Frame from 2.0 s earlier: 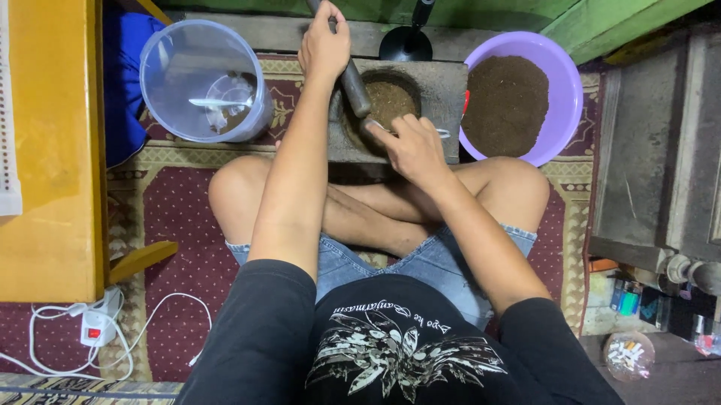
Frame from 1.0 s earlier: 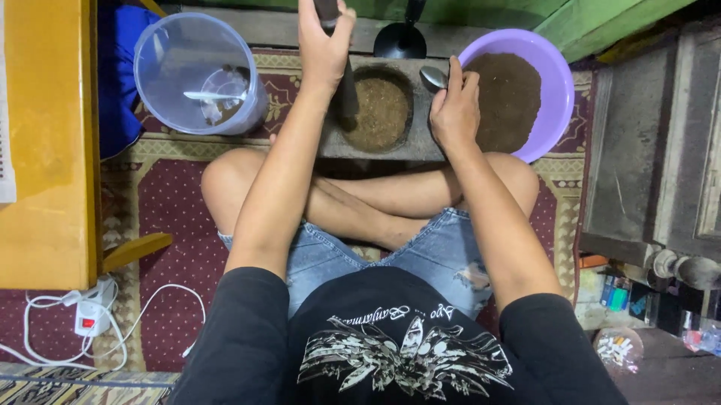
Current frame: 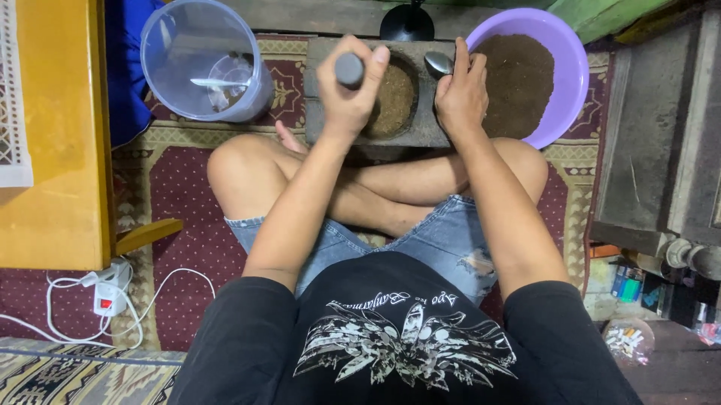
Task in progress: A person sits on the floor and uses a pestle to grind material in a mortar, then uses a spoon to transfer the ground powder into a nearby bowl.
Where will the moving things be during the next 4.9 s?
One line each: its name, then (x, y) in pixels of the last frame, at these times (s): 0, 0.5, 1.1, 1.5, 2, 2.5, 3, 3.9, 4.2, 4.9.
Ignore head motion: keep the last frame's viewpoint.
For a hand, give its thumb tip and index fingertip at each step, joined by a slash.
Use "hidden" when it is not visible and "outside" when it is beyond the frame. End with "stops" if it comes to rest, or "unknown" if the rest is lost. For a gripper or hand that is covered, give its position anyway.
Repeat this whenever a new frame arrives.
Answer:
dark cylindrical pestle: (350, 72) (369, 70) (373, 85) (373, 84) (372, 100) (377, 102) (365, 94) (364, 106) (373, 103) (373, 97)
left hand: (384, 54)/(373, 72) (407, 51)/(390, 74) (406, 63)/(393, 87) (407, 61)/(394, 87) (401, 84)/(387, 105) (406, 89)/(389, 109) (395, 81)/(381, 99) (402, 92)/(385, 111) (402, 93)/(387, 110) (405, 84)/(390, 103)

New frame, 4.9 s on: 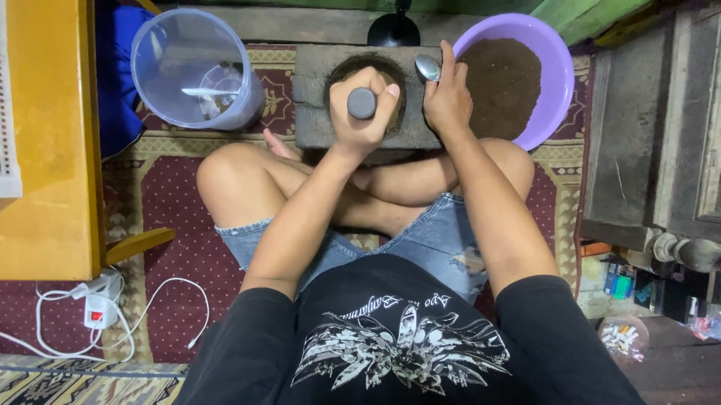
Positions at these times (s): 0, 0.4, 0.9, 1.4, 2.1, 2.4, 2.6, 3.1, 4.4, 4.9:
dark cylindrical pestle: (362, 104) (384, 115) (396, 107) (392, 104) (365, 110) (354, 110) (355, 107) (355, 100) (332, 93) (354, 94)
left hand: (392, 90)/(379, 108) (411, 105)/(397, 119) (422, 97)/(408, 112) (417, 97)/(404, 110) (392, 100)/(378, 116) (382, 98)/(367, 116) (381, 96)/(368, 113) (381, 90)/(368, 106) (360, 82)/(350, 99) (381, 83)/(369, 100)

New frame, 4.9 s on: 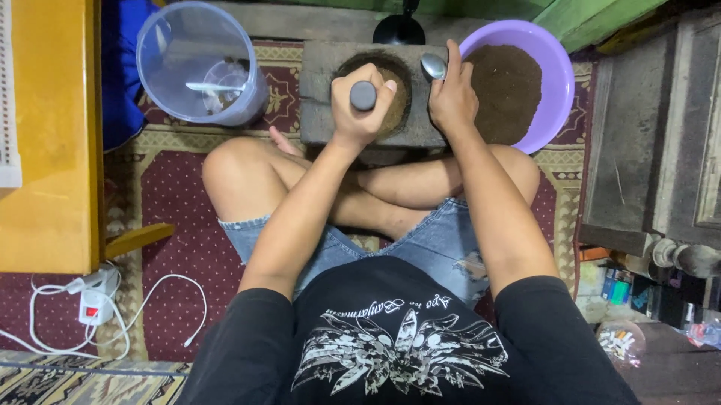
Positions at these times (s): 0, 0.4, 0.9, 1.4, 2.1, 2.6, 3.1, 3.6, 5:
dark cylindrical pestle: (363, 96) (380, 82) (378, 74) (365, 78) (360, 93) (343, 61) (327, 48) (351, 56) (395, 61)
left hand: (390, 85)/(377, 102) (408, 74)/(396, 88) (407, 62)/(394, 81) (398, 66)/(383, 85) (388, 80)/(373, 98) (371, 51)/(358, 70) (361, 30)/(349, 55) (384, 41)/(371, 66) (422, 50)/(411, 68)

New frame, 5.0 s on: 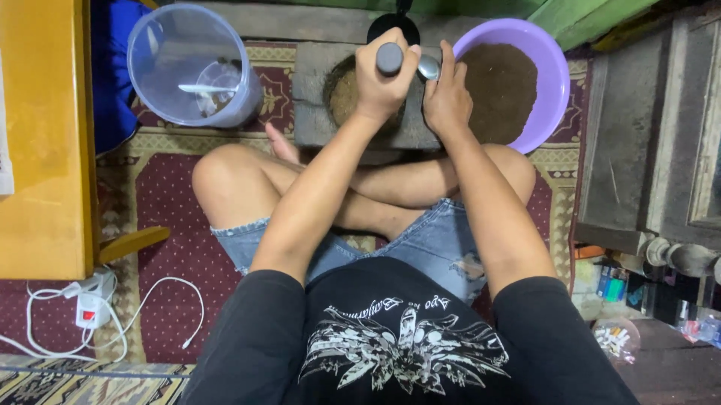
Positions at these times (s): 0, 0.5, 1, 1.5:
dark cylindrical pestle: (389, 60) (383, 78) (377, 80) (371, 77)
left hand: (415, 49)/(404, 66) (410, 67)/(400, 83) (405, 69)/(395, 85) (398, 62)/(388, 82)

